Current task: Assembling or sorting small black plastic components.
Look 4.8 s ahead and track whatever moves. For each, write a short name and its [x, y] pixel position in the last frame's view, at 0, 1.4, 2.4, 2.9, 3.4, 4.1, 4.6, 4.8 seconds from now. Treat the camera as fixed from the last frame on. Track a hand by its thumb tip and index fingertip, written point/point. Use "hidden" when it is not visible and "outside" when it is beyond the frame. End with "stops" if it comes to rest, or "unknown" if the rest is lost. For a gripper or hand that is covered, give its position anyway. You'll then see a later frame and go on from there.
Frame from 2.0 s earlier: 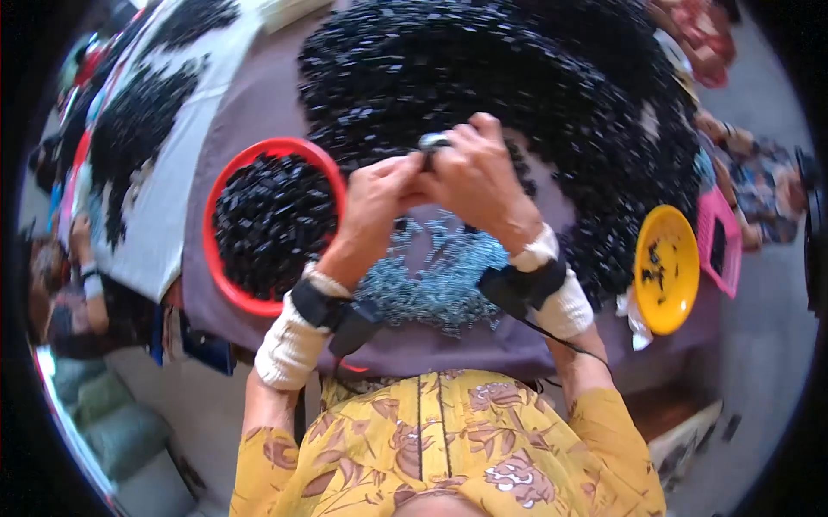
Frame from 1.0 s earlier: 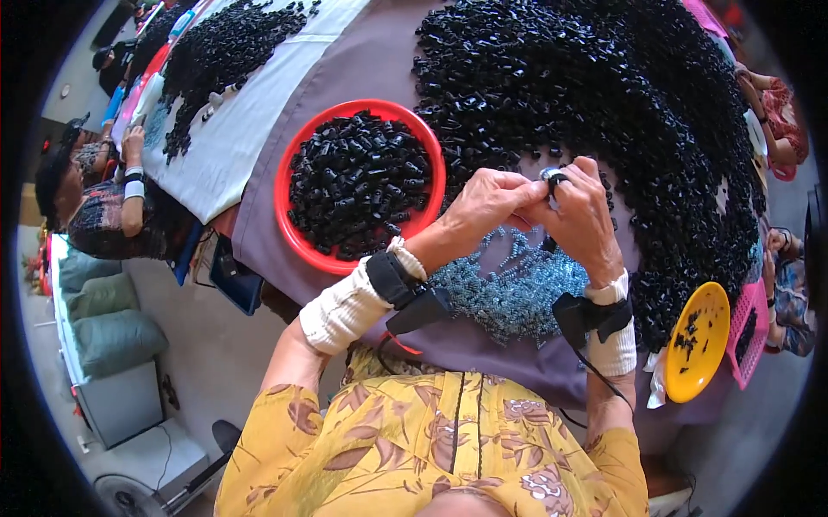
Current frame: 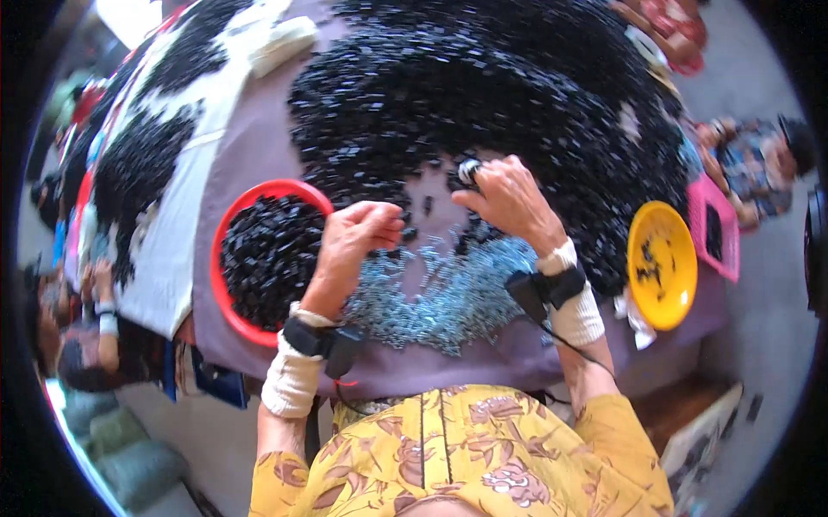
yellow plastic plate: [661, 265] [671, 259] [414, 100] [378, 98] [378, 111] [398, 96] [464, 68] [485, 62]
handful of black plastic scraps: [648, 264] [661, 260] [363, 127] [332, 128] [334, 132] [461, 138] [486, 126] [499, 129]
left hand: [386, 206]/[397, 211] [437, 203]/[444, 212] [321, 127]/[342, 102] [293, 135]/[313, 110] [318, 121]/[341, 108] [340, 82]/[353, 74] [409, 46]/[411, 34] [423, 40]/[422, 21]
right hand: [457, 199]/[481, 189] [697, 294]/[698, 292] [512, 104]/[520, 101] [481, 91]/[486, 84] [485, 114]/[483, 112] [511, 119]/[489, 109] [512, 120]/[496, 111] [514, 121]/[498, 111]

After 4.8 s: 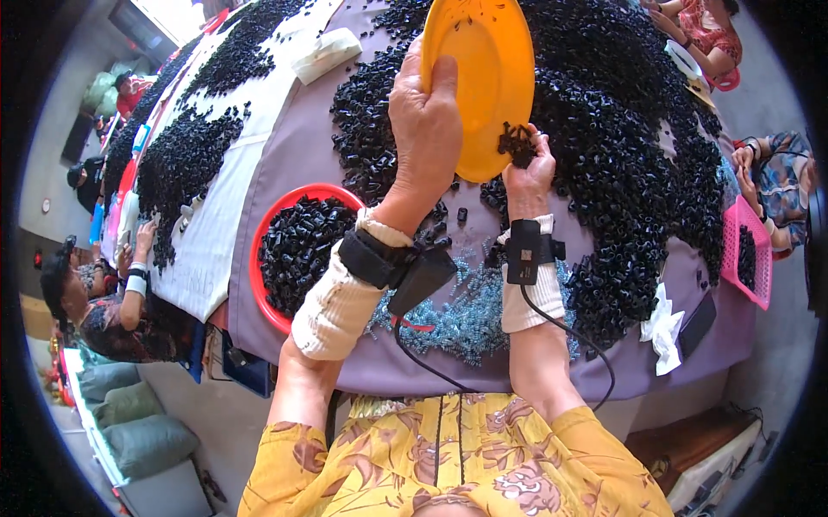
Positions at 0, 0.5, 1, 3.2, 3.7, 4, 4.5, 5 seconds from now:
yellow plastic plate: [480, 81] [484, 85] [469, 82] [358, 83] [333, 57] [315, 65] [259, 75] [255, 70]
handful of black plastic scraps: [516, 143] [523, 155] [524, 168] [460, 303] [471, 371] [475, 366] [433, 346] [416, 319]
left hand: [442, 58]/[442, 39] [447, 61]/[447, 40] [420, 56]/[426, 44] [282, 206]/[287, 141] [306, 71]/[308, 68] [291, 83]/[294, 79] [254, 92]/[239, 88] [253, 89]/[235, 81]
right hand: [544, 135]/[528, 125] [541, 137]/[530, 131] [540, 140]/[528, 133] [448, 271]/[440, 291] [443, 362]/[447, 377] [444, 363]/[449, 378] [398, 335]/[407, 353] [381, 303]/[388, 322]

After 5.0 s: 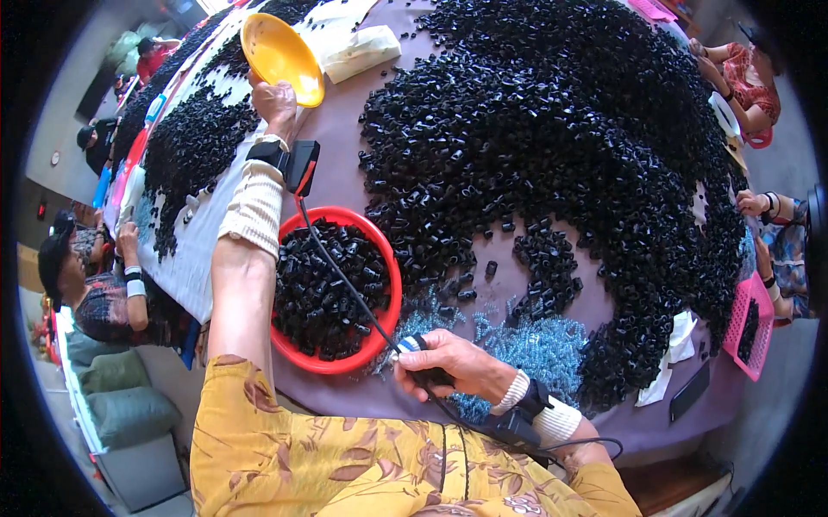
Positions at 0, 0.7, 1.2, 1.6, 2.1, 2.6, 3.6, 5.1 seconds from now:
yellow plastic plate: [282, 59] [320, 40] [389, 23] [373, 22] [407, 26] [483, 33] [447, 238] [630, 344]
handful of black plastic scraps: [432, 377] [432, 387] [452, 370] [440, 386] [448, 384] [447, 406] [518, 420] [626, 363]
white tissue pack: [360, 53] [360, 53] [428, 43] [434, 46] [456, 45] [570, 99] stops
left hand: [278, 81]/[258, 69] [293, 56]/[287, 35] [340, 32]/[340, 9] [338, 24]/[335, 5] [372, 30]/[367, 14] [412, 23]/[414, 2] [369, 249]/[378, 226] [593, 310]/[599, 287]
right hand: [399, 358]/[403, 376] [401, 368]/[405, 386] [426, 347]/[421, 369] [412, 365]/[414, 386] [424, 361]/[423, 383] [417, 390]/[419, 409] [492, 399]/[495, 419] [678, 361]/[674, 347]

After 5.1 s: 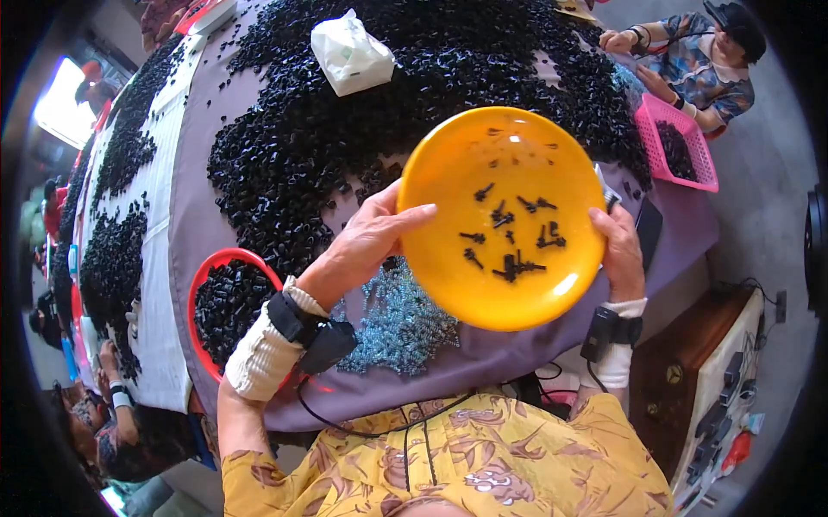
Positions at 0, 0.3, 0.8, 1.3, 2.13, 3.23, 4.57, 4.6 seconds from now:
yellow plastic plate: [502, 218] [605, 195] [628, 195] stops
handful of black plastic scraps: [512, 239] [598, 211] [617, 201] stops
white tissue pack: [351, 54] [351, 54] [351, 54] [352, 53] [227, 11] hidden hidden hidden
left hand: [432, 208]/[439, 187] [376, 199]/[391, 188] [321, 111]/[330, 117] [350, 68]/[353, 78] [188, 89]/[229, 65] [244, 222]/[265, 209] [259, 247]/[274, 236] [257, 247]/[272, 236]
right hand: [592, 210]/[581, 199] [654, 233]/[651, 223] [669, 229]/[672, 235] [548, 142]/[540, 141] [545, 171]/[532, 172] [456, 182]/[447, 183] [381, 206]/[380, 207] [381, 207]/[381, 209]

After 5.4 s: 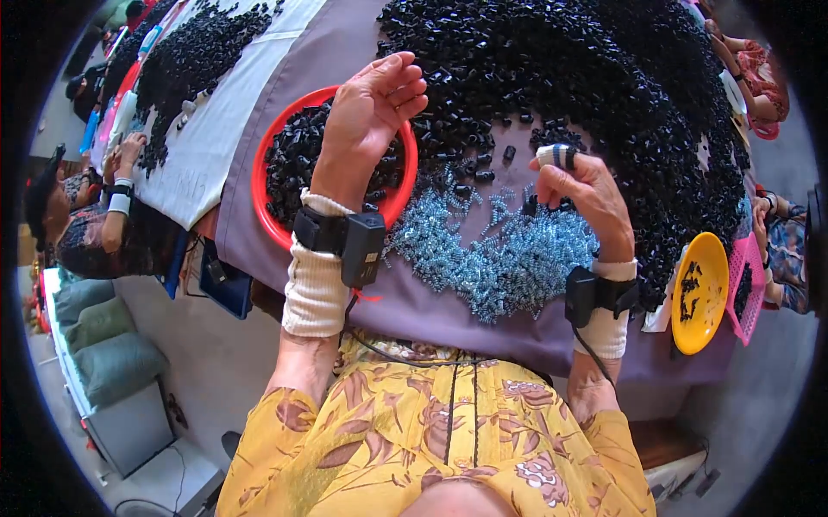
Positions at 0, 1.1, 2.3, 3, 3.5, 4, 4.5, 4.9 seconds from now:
small black plastic component: hidden hidden [489, 176] [501, 148] [503, 153] [497, 157] [501, 166] hidden
left hand: [387, 60]/[406, 57] [474, 162]/[472, 161] [482, 177]/[478, 167] [489, 153]/[494, 149] [487, 151]/[500, 161] [480, 144]/[500, 160] [484, 156]/[500, 177] [350, 127]/[378, 134]
right hand: [544, 167]/[535, 170] [530, 160]/[529, 154] [705, 323]/[658, 93] [493, 172]/[499, 130] [490, 169]/[511, 155] [491, 169]/[509, 159] [488, 178]/[508, 173] [537, 152]/[547, 140]

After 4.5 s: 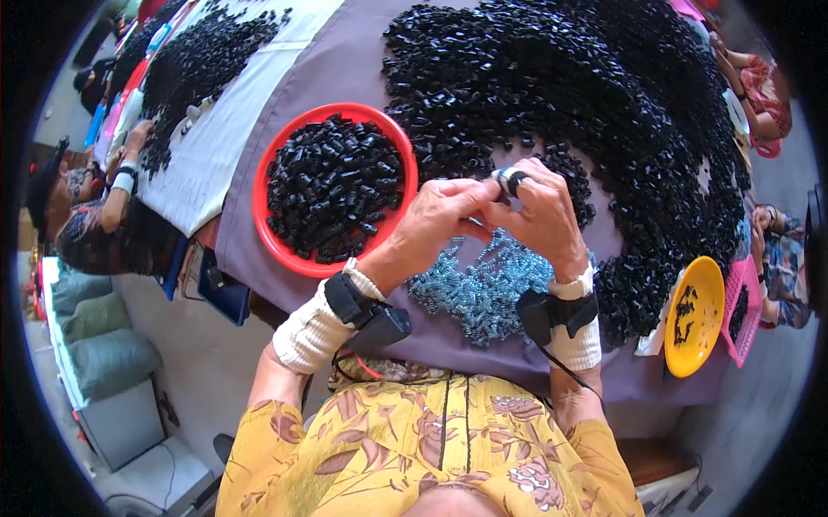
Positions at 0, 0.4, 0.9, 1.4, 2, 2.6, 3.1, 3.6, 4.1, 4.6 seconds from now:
small black plastic component: hidden hidden [483, 184] [492, 187] [482, 187] [494, 196] [498, 196] [453, 149] [437, 147] [455, 157]
left hand: [484, 184]/[500, 204] [353, 147]/[381, 155] [457, 167]/[467, 174] [483, 183]/[486, 187] [469, 184]/[480, 180] [486, 197]/[492, 188] [492, 199]/[498, 188] [444, 153]/[451, 145] [428, 152]/[433, 144] unknown
right hand: [487, 205]/[508, 200] [538, 178]/[548, 166] [501, 186]/[509, 181] [494, 195]/[512, 190] [509, 203]/[515, 205] [504, 194]/[510, 187] [506, 179]/[503, 164] [502, 171]/[512, 170] [478, 183]/[488, 181] [500, 180]/[511, 181]

